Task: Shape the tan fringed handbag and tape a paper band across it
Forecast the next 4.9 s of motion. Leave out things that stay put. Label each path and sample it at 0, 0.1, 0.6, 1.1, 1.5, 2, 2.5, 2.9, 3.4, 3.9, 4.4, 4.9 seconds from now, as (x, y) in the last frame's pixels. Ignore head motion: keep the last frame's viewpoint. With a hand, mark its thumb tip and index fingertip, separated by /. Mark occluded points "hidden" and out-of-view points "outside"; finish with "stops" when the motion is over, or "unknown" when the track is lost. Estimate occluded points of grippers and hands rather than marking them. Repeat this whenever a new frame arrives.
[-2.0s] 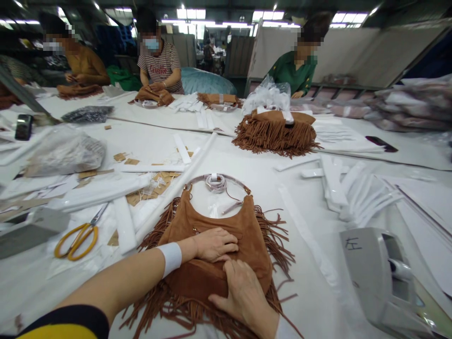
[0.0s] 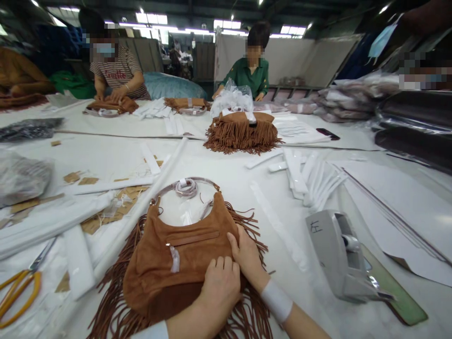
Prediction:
tan fringed handbag: (185, 256) (185, 257) (188, 256) (186, 262) (187, 252) (187, 253) (189, 252) (188, 252) (188, 252) (185, 254) (190, 246) (193, 246)
translucent paper band: hidden hidden hidden outside outside outside outside outside (191, 337) outside stops
left hand: (242, 299)/(234, 274) (245, 299)/(235, 272) (245, 284)/(233, 264) outside/(200, 302) (154, 315)/(176, 296) (170, 319)/(180, 296) (154, 331)/(168, 321) outside/(200, 338) outside (187, 279)/(188, 247) (189, 246)/(190, 254) (191, 249)/(187, 250)
right hand: (232, 233)/(232, 227) (232, 232)/(232, 228) (232, 231)/(235, 226) (231, 230)/(236, 225) (230, 222)/(233, 218) (194, 313)/(185, 307) (236, 302)/(246, 313) (200, 309)/(199, 301) (208, 302)/(198, 296) (203, 271)/(204, 254) (188, 265)/(190, 260) (173, 275)/(180, 268)

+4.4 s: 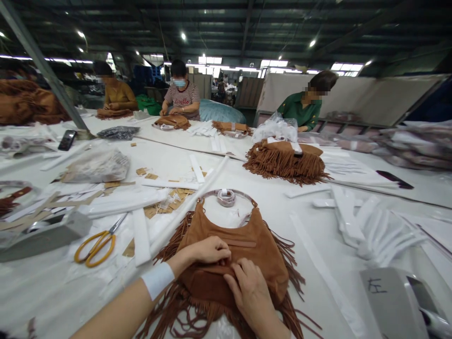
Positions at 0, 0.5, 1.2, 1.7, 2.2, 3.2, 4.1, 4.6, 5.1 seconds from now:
tan fringed handbag: (230, 256) (230, 258) (230, 260) (228, 262) (228, 264) (228, 270) stops
left hand: (229, 256)/(226, 265) (225, 261)/(221, 261) (227, 258)/(222, 259) (208, 329)/(218, 280) (222, 325)/(225, 288) (200, 300)/(195, 296) (202, 305)/(210, 308) (220, 312)/(221, 309) (216, 305)/(214, 302)
right hand: (228, 274)/(229, 270) (213, 278)/(218, 275) (209, 308)/(217, 292) (216, 315)/(223, 285) (246, 318)/(245, 293) (251, 309)/(258, 321) (255, 310)/(241, 302) (249, 323)/(228, 308) (252, 311)/(242, 310)

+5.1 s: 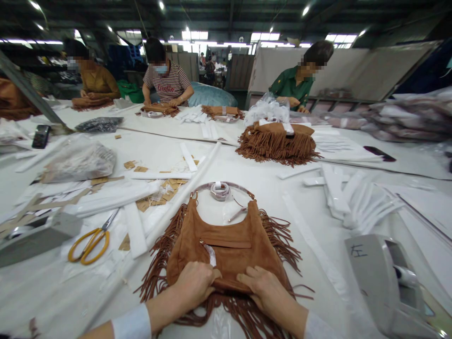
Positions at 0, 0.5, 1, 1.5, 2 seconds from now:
left hand: (215, 284)/(214, 281) (209, 269)/(198, 268) (206, 260)/(198, 264) (191, 251)/(191, 235) (203, 266)/(217, 258)
right hand: (249, 285)/(240, 286) (246, 274)/(249, 272) (260, 249)/(260, 262) (272, 251)/(270, 254) (278, 255)/(275, 256)

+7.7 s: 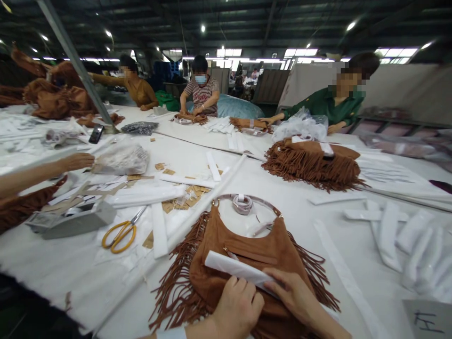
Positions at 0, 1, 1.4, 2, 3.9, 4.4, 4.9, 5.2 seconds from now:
tan fringed handbag: (244, 275) (245, 276) (245, 276) (247, 275) hidden hidden (242, 265) (242, 265)
white foam strip: (265, 280) (253, 289) (252, 288) (254, 289) hidden hidden (250, 283) (249, 282)
translucent paper band: hidden outside outside outside (255, 216) (252, 224) (254, 218) (255, 214)
left hand: (257, 299)/(254, 300) (249, 301)/(249, 290) (248, 296)/(249, 293) (249, 293)/(251, 285) unknown
right hand: (263, 279)/(257, 273) (295, 298)/(293, 309) (293, 297)/(287, 301) (263, 296)/(261, 288) (256, 218)/(257, 218) (256, 214)/(253, 216) unknown

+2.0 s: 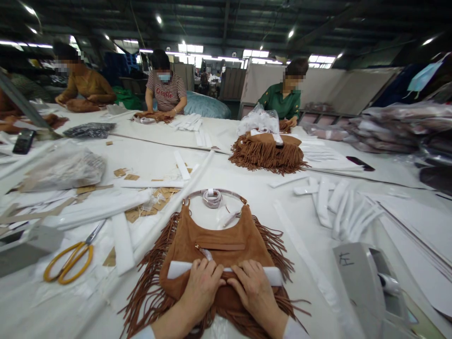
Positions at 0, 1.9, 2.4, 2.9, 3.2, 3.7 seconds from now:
tan fringed handbag: (219, 262) hidden hidden (215, 254) (214, 253) (213, 262)
translucent paper band: (222, 330) (224, 206) (220, 214) (221, 208) (222, 204) (226, 231)
right hand: (233, 276)/(231, 270) (226, 208)/(227, 208) (224, 204)/(222, 207) unknown

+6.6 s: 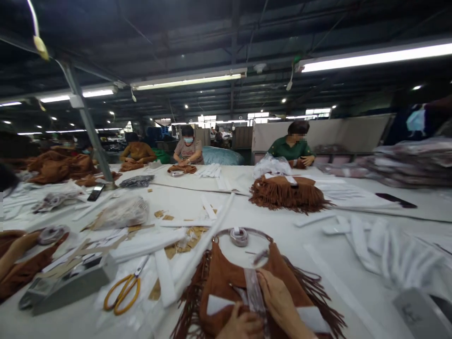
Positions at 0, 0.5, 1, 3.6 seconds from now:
tan fringed handbag: (251, 294) (248, 302) stops
translucent paper band: (254, 290) (252, 303) (252, 307) (255, 311)
right hand: (258, 272)/(251, 267) (268, 324)/(258, 305) outside unknown

